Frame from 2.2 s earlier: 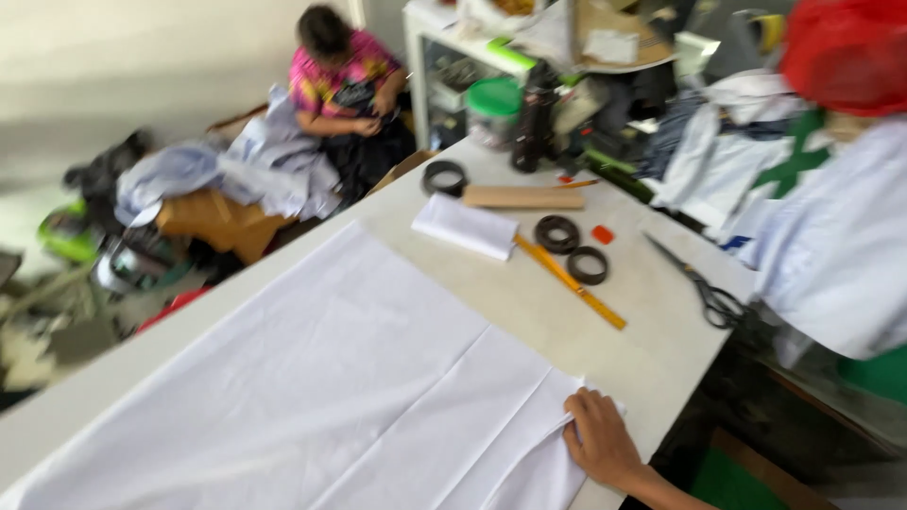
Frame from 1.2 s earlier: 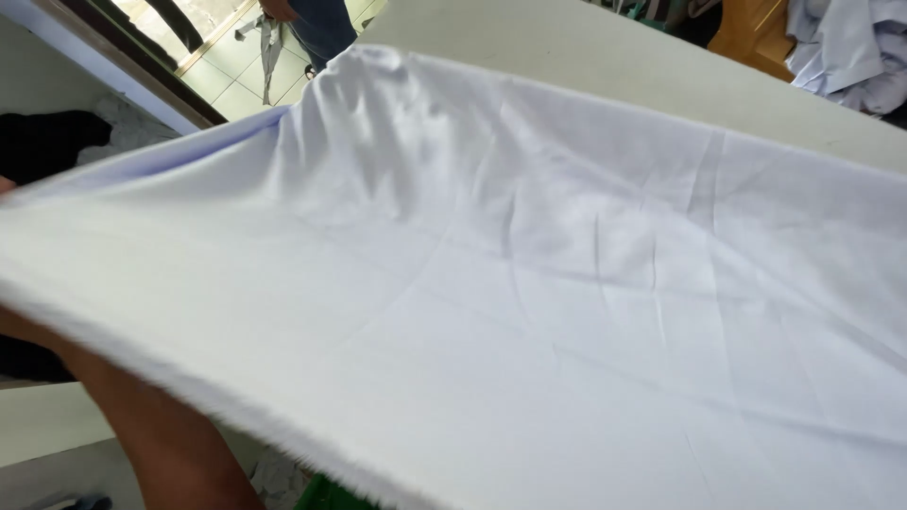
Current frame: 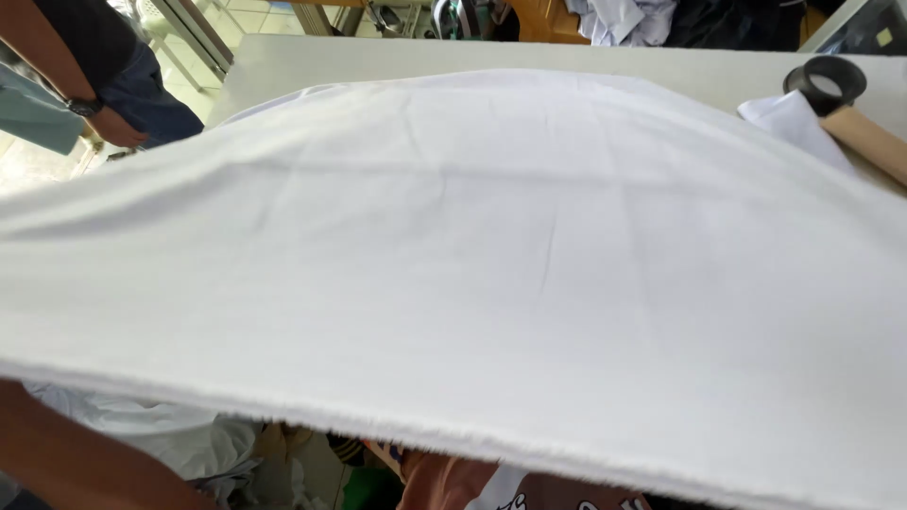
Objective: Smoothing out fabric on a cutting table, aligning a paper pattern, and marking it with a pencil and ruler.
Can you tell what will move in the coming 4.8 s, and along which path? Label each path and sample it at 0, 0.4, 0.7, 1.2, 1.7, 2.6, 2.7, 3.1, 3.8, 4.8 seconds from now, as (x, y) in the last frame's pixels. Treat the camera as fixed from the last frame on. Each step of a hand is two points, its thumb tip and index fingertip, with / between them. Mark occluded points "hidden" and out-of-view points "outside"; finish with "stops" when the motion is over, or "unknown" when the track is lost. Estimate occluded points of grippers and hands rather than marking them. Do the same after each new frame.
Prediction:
large white fabric sheet: hidden hidden (453, 320) (449, 277) (453, 250) (442, 239) (446, 240) (442, 255) (455, 253) (473, 268)

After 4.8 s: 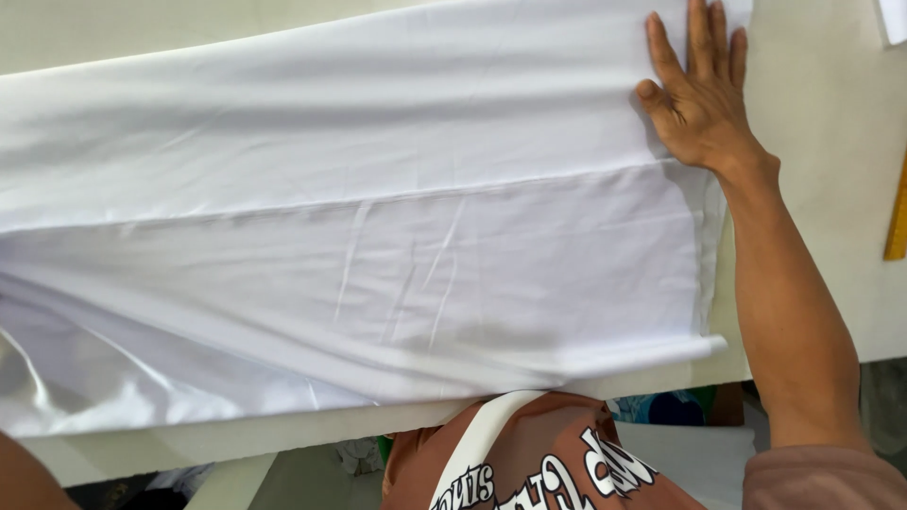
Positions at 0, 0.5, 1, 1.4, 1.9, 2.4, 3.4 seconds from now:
large white fabric sheet: (368, 210) (369, 215) (370, 220) (358, 217) (364, 194) (339, 224) (336, 246)

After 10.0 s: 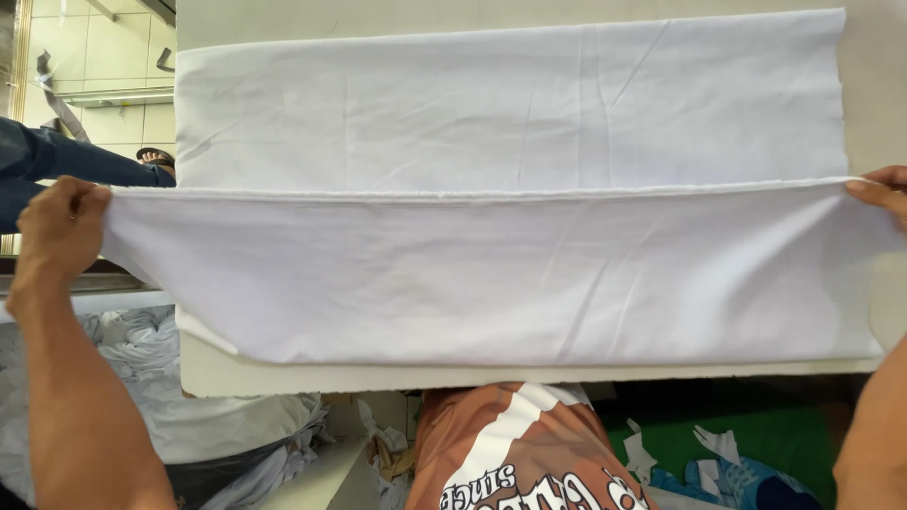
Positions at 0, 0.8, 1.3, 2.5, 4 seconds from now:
large white fabric sheet: (503, 198) (471, 169) (475, 176) (485, 164) (432, 175)
left hand: (98, 191)/(101, 195) (97, 160)/(111, 175) (133, 173)/(145, 191) (394, 265)/(366, 210) (189, 293)/(209, 302)
right hand: (846, 182)/(851, 185) (787, 146)/(803, 156) (796, 139)/(815, 147) (711, 257)/(768, 221) (702, 271)/(714, 257)

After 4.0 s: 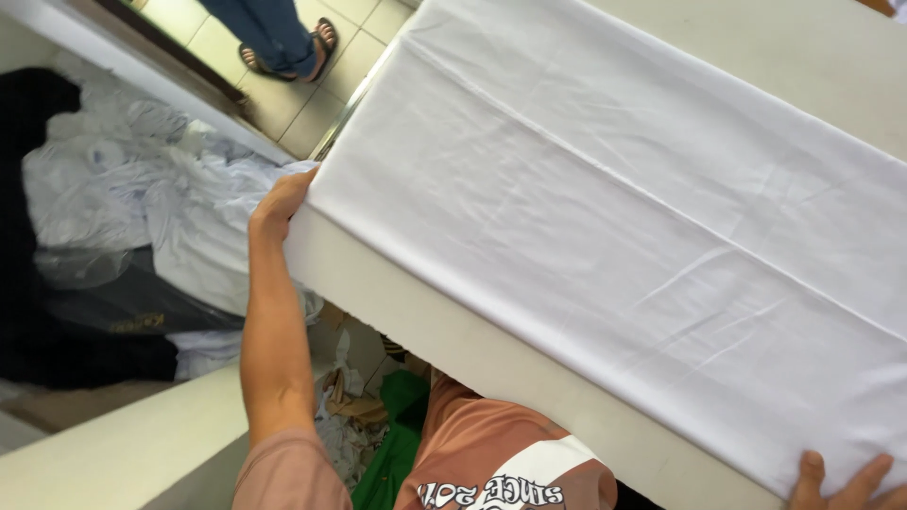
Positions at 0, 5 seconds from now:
left hand: (329, 167)/(334, 184) (531, 316)/(526, 244)

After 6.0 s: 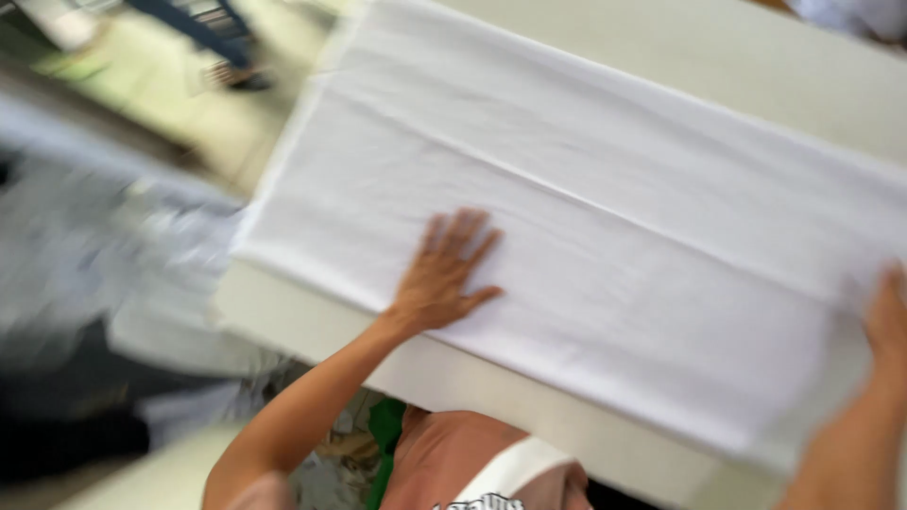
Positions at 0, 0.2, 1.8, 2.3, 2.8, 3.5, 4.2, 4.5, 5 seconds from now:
left hand: (499, 291)/(497, 230) (507, 300)/(508, 238) (440, 332)/(404, 279) (345, 281)/(287, 248) (331, 273)/(272, 242) (530, 352)/(519, 297) (650, 415)/(658, 362) (645, 417)/(651, 359) (593, 391)/(590, 335)

